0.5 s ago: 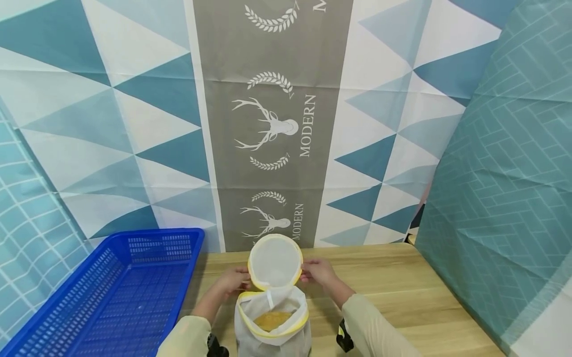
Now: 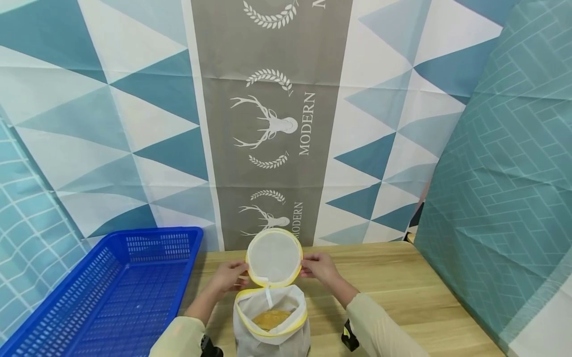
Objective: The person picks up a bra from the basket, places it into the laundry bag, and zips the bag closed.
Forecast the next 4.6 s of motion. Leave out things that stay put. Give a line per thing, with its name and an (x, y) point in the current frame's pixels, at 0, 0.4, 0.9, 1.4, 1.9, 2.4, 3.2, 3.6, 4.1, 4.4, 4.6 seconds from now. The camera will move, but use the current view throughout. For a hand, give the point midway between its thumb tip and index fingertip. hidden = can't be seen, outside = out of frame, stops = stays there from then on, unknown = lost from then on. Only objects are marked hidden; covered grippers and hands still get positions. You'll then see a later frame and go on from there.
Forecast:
left hand: (241, 269) (239, 266) (238, 266) (236, 268) (236, 273) (235, 278) (234, 283) (236, 284) (238, 287) (237, 291) (236, 295)
right hand: (296, 264) (295, 261) (296, 262) (296, 264) (298, 272) (299, 278) (300, 285) (301, 285) (303, 287) (304, 290) (303, 294)

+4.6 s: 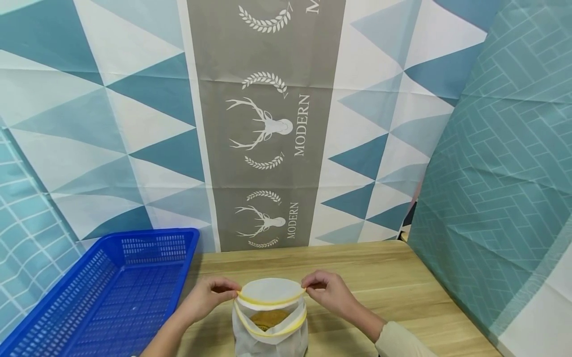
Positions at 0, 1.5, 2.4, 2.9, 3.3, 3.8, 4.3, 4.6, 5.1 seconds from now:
left hand: (233, 294) (235, 300) (233, 308) (236, 292) (250, 284) (261, 275) (260, 279) (258, 278) (255, 278)
right hand: (299, 292) (295, 296) (266, 277) (264, 280) (262, 281) stops

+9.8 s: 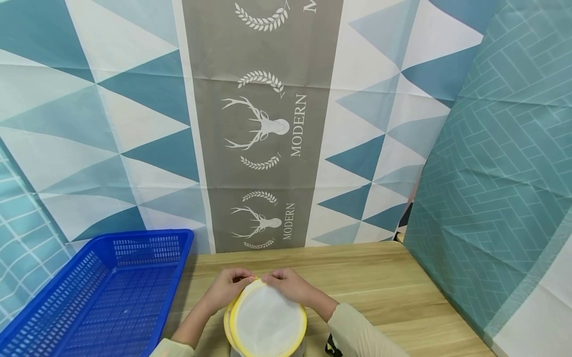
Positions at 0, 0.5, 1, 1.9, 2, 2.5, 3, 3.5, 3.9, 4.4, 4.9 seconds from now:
left hand: (249, 280) (248, 279) (245, 279) (240, 276) (241, 276) (240, 276) (242, 272) (244, 267) (247, 267) (255, 266) (255, 268)
right hand: (256, 286) (260, 283) (263, 277) (277, 290) (278, 290) (278, 288) (279, 285) (281, 279) (283, 280) (282, 273) (261, 273)

